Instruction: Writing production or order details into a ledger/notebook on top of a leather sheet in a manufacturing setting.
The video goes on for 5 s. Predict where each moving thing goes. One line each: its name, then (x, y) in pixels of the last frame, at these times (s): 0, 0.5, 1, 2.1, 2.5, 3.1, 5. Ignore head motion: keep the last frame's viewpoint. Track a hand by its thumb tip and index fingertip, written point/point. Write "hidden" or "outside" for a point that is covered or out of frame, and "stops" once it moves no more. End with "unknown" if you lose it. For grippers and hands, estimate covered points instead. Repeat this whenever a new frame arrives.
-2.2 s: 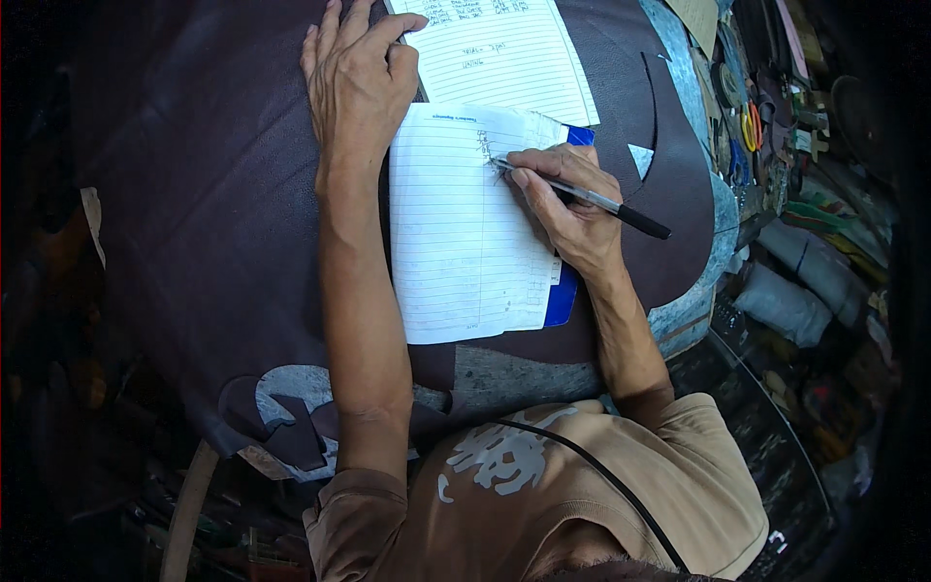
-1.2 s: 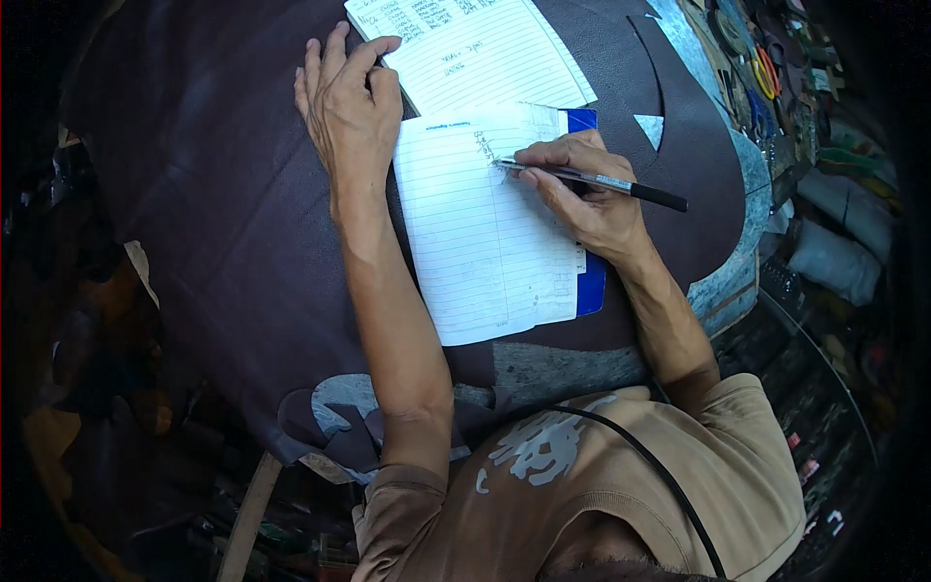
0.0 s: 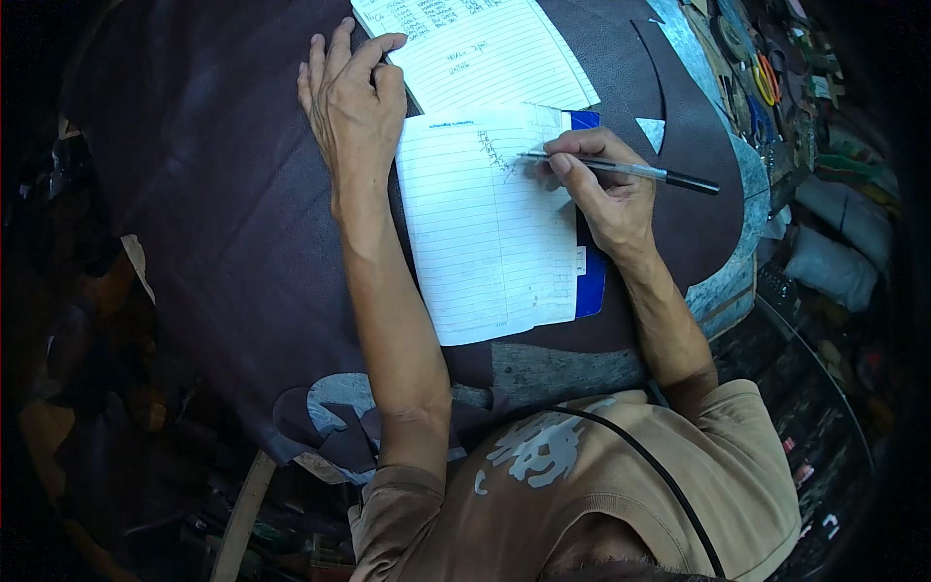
right hand: (555, 160)/(548, 155) (556, 177)/(551, 175) (553, 179)/(548, 178) (560, 174)/(551, 175) stops

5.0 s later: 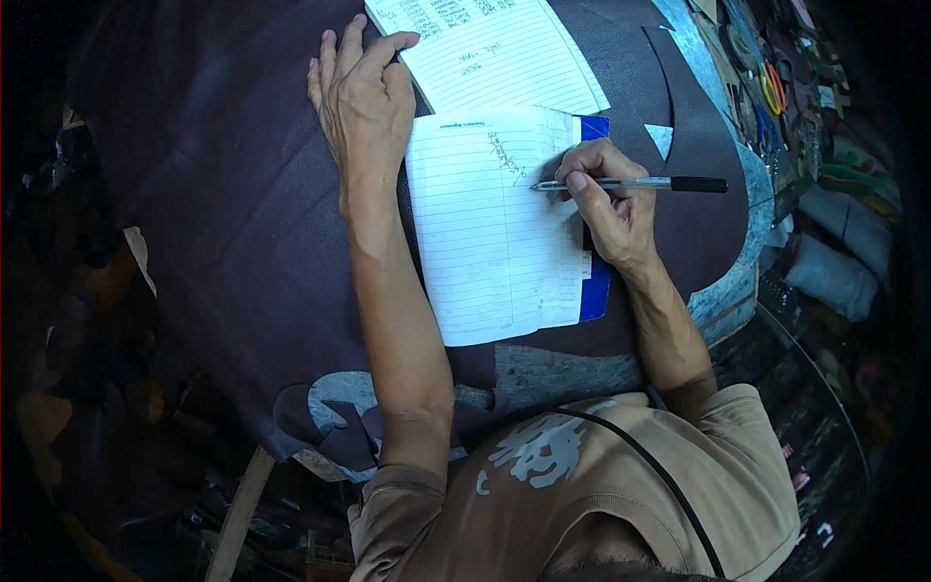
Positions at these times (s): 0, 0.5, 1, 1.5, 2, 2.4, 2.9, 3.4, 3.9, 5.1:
clear ballpoint pen with black cap: (630, 183) (630, 183) (629, 182) (631, 183) (629, 183) (630, 184) (631, 183) (617, 192) (617, 196) (607, 195)
right hand: (572, 177)/(564, 182) (572, 177)/(564, 182) (570, 177)/(562, 182) (571, 176)/(566, 183) (572, 176)/(565, 183) (571, 178)/(564, 185) (576, 176)/(565, 178) (578, 161)/(557, 132) (575, 161)/(554, 137) (569, 160)/(548, 129)

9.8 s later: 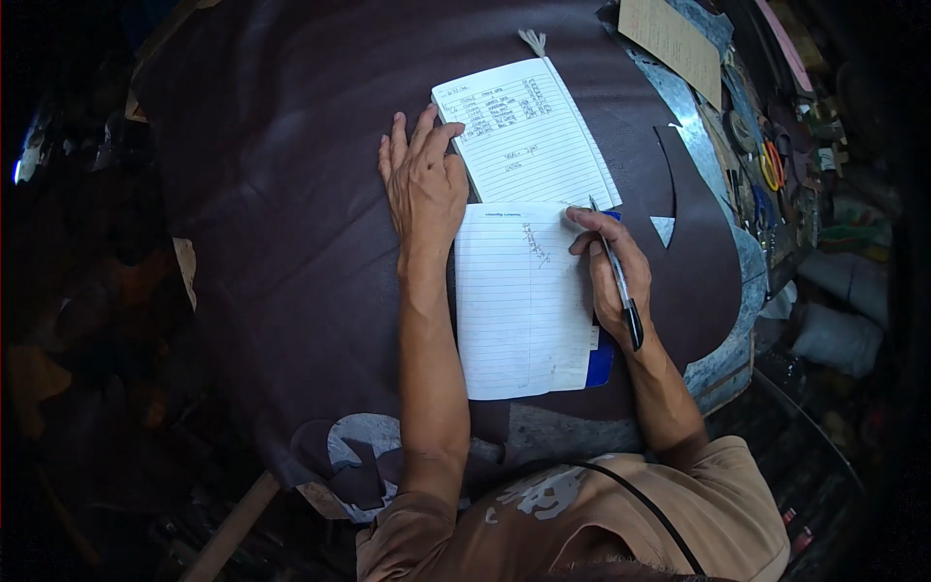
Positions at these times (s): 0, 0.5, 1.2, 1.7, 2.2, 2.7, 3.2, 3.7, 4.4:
left hand: (446, 154)/(453, 128) (447, 149)/(451, 126) (464, 145)/(453, 128) (456, 144)/(454, 128) (448, 146)/(452, 128) (450, 143)/(453, 129) (455, 139)/(451, 125) (449, 142)/(452, 124) (468, 143)/(454, 126)

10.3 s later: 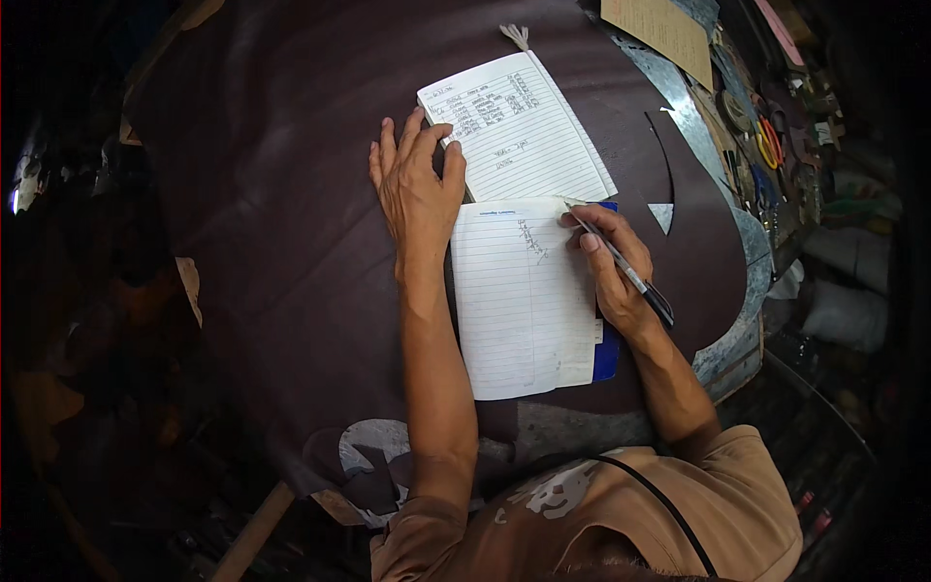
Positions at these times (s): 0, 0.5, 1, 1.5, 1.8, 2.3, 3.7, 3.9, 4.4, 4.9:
right hand: (585, 236)/(574, 211) (586, 234)/(579, 214) (575, 245)/(570, 231) (577, 241)/(570, 222) (576, 246)/(568, 231) (576, 256)/(569, 250) (564, 259)/(562, 253) (565, 259)/(564, 253) stops

